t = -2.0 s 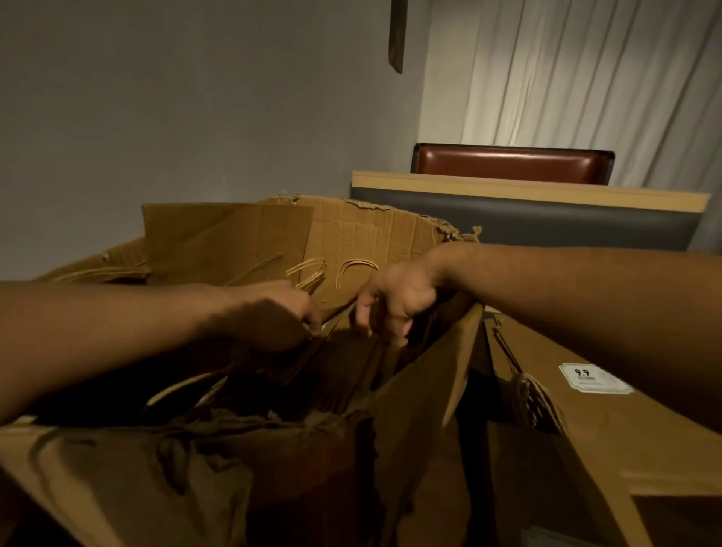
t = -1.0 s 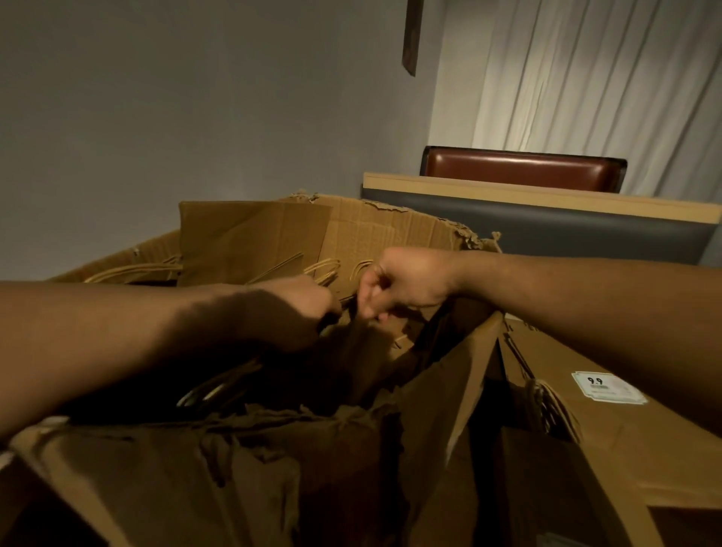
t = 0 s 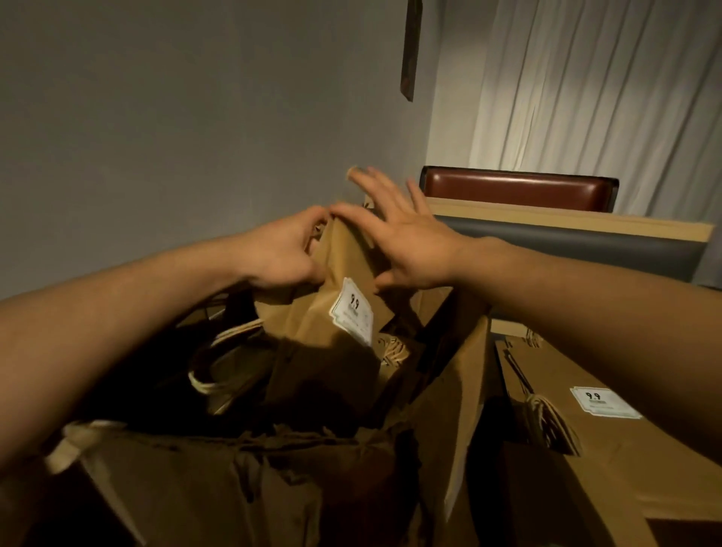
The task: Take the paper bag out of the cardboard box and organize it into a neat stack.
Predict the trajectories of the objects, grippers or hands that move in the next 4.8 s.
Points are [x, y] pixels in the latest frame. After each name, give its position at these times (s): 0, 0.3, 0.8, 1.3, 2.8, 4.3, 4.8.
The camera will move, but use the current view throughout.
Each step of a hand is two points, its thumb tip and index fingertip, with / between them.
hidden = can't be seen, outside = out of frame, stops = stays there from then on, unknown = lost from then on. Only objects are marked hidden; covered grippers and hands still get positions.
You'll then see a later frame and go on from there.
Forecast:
bunch of narrow brown paper bags: [333, 327] [316, 354] [316, 381] [321, 373] [350, 220] outside outside
wide brown paper bag: [287, 273] [296, 274] [310, 277] [302, 270] [405, 54] outside outside
left hand: [330, 281]/[346, 239] [276, 280]/[275, 262] [287, 307]/[288, 295] [274, 336]/[272, 285] [326, 127]/[328, 123] outside outside
right hand: [374, 287]/[332, 202] [335, 323]/[311, 287] [364, 362]/[300, 346] [353, 358]/[329, 361] [361, 152]/[324, 94] outside outside

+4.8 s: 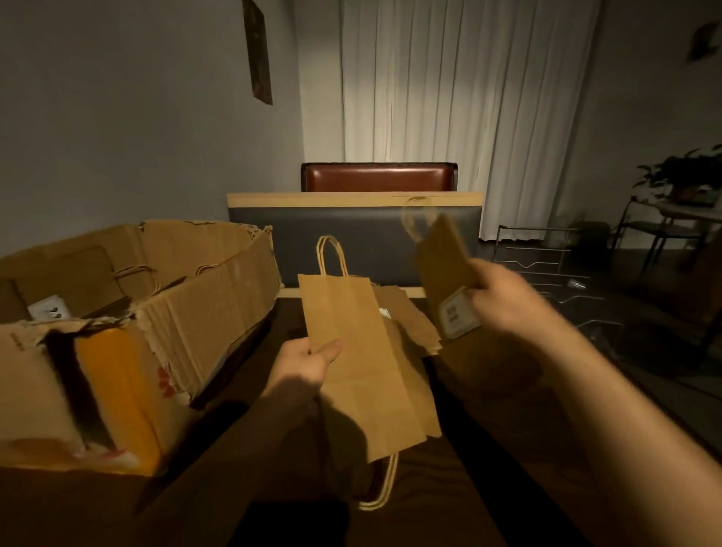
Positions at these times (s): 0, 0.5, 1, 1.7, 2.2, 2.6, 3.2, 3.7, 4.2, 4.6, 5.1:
stack of wide brown paper bags: [408, 321] [408, 321] [408, 321] [408, 321] [408, 321] [408, 321] [408, 321] [408, 321] [384, 328] [408, 286] [416, 287]
bunch of narrow brown paper bags: [457, 310] [401, 336] [452, 369] [327, 408] [320, 423] [320, 423] [320, 423] [320, 423] hidden hidden hidden
wide brown paper bag: [400, 378] [364, 320] [361, 337] [285, 223] [306, 242] [376, 299] [389, 266] [372, 315] [384, 316] [409, 282] [417, 284]
left hand: [339, 337]/[344, 342] [359, 353]/[382, 331] [354, 350]/[360, 312] [260, 256]/[246, 214] [266, 264]/[269, 222] [292, 269]/[307, 253] [330, 270]/[331, 260] [325, 305]/[325, 311] [357, 303]/[353, 306] [384, 262]/[379, 249] [397, 317]/[381, 296]
right hand: [466, 295]/[450, 273] [402, 317]/[394, 315] [475, 341]/[459, 325] [351, 386]/[343, 365] [408, 270]/[395, 272] [420, 245]/[406, 254] [434, 256]/[437, 238] [402, 318]/[408, 315] [415, 317]/[419, 313] [428, 286]/[449, 277] [439, 310]/[454, 294]

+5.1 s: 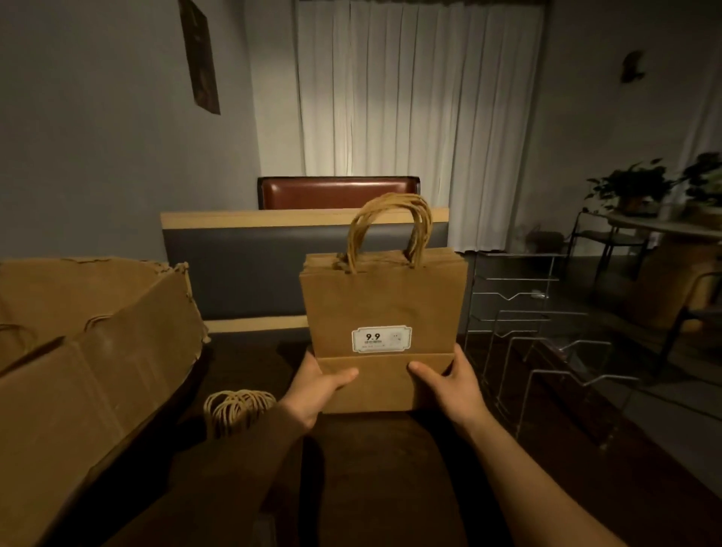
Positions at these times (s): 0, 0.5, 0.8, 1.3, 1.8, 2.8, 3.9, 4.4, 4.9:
stack of wide brown paper bags: [382, 335] [381, 380] [386, 385] stops
stack of narrow brown paper bags: [220, 491] [220, 491] [220, 491] outside [192, 546] [224, 435] [247, 410] stops
wide brown paper bag: [382, 335] [381, 380] [385, 385] [385, 385] [385, 385] [385, 385] hidden hidden hidden
left hand: [359, 377]/[339, 348] [353, 397]/[328, 372] [303, 334]/[278, 324] outside/[181, 543] [196, 535]/[206, 481] [214, 450]/[185, 398] [97, 245]/[110, 220] outside outside
right hand: [412, 367]/[430, 343] [409, 388]/[424, 392] [380, 371]/[404, 349] outside [244, 525]/[271, 451] [251, 428]/[281, 399] [93, 278]/[98, 251] [15, 377]/outside [9, 389]/outside

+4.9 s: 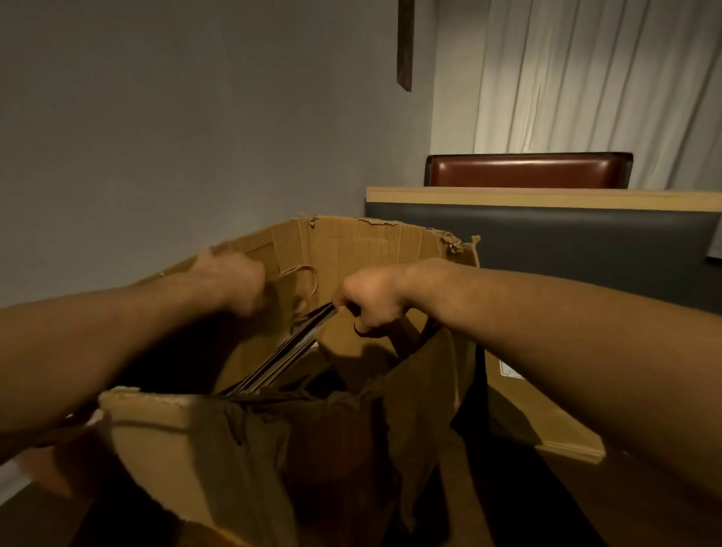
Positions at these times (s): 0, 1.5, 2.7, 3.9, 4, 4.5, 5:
pair of narrow brown paper bags: [284, 355] [301, 354] [376, 101] outside outside outside outside
left hand: [256, 301]/[247, 297] [285, 336]/[305, 334] [341, 77]/[352, 68] outside outside [680, 416]/outside outside
right hand: [359, 326]/[352, 322] [359, 347]/[342, 347] [328, 38]/outside outside outside outside outside

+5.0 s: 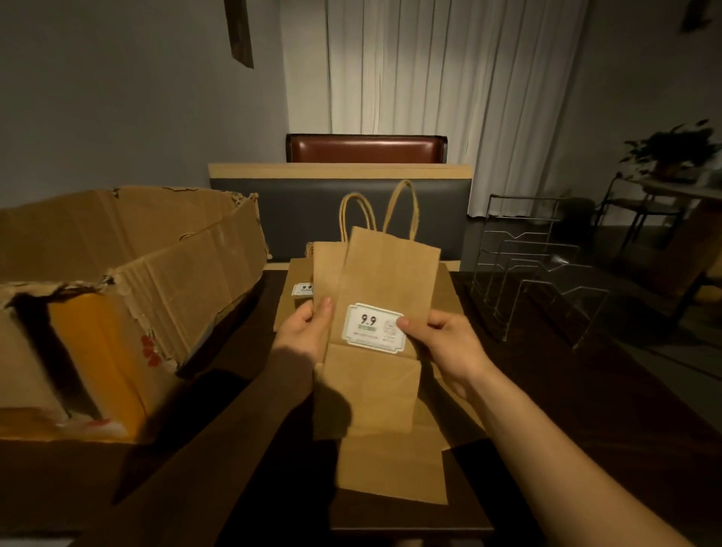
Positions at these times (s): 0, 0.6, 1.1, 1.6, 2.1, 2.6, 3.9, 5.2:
pair of narrow brown paper bags: [376, 333] [394, 317] [346, 276] [310, 298] [308, 300] [308, 300] hidden hidden
narrow brown paper bag: [391, 457] [391, 457] [391, 457] [391, 457] [391, 457] [408, 450] [307, 296] [312, 294]
wide brown paper bag: [446, 412] [446, 412] [446, 412] [446, 412] [446, 412] [446, 412] [446, 412] [418, 282]
left hand: [332, 300]/[342, 301] [360, 322]/[365, 313] [337, 311]/[321, 275] [293, 302]/[297, 291] [335, 322]/[328, 288] [377, 403]/[370, 388] [300, 290]/[291, 292] [371, 270]/[373, 256]
right hand: [402, 323]/[398, 321] [421, 311]/[417, 299] [373, 285]/[376, 266] [381, 386]/[384, 351] [381, 384]/[386, 352] [400, 376]/[407, 348] [326, 296]/[329, 295] [463, 287]/[462, 271]

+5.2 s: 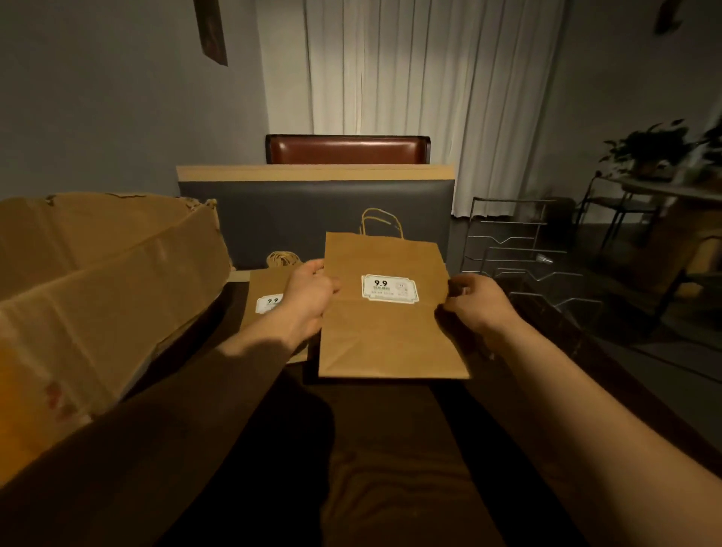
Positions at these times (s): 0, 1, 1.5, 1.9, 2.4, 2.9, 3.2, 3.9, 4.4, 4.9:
stack of wide brown paper bags: hidden [397, 269] [416, 337] [409, 332] [393, 298] [412, 310] stops
stack of narrow brown paper bags: [269, 310] [269, 310] [269, 310] [269, 310] [269, 310] [269, 310] [274, 316] [302, 315] [335, 370] [299, 340]
narrow brown paper bag: [269, 310] [269, 310] [269, 310] [269, 310] [269, 310] [269, 310] [273, 314] [297, 317] [333, 374] [296, 342]
wide brown paper bag: [389, 307] [399, 270] [416, 336] [408, 331] [393, 298] [412, 309] stops
left hand: [342, 284]/[344, 269] [367, 283]/[357, 256] [386, 395]/[339, 348] [372, 392]/[356, 356] [368, 315]/[364, 284] [291, 287]/[285, 272] [261, 314]/[260, 315] [294, 337]/[275, 306] [341, 427]/[305, 378] [302, 389]/[282, 360]
right hand: [445, 302]/[444, 283] [431, 294]/[441, 284] [458, 389]/[473, 354] [452, 375]/[471, 342] [427, 302]/[436, 283] [354, 281]/[369, 264] [287, 316]/[290, 315] [319, 354]/[332, 304] [344, 430]/[359, 375] [313, 384]/[334, 351]

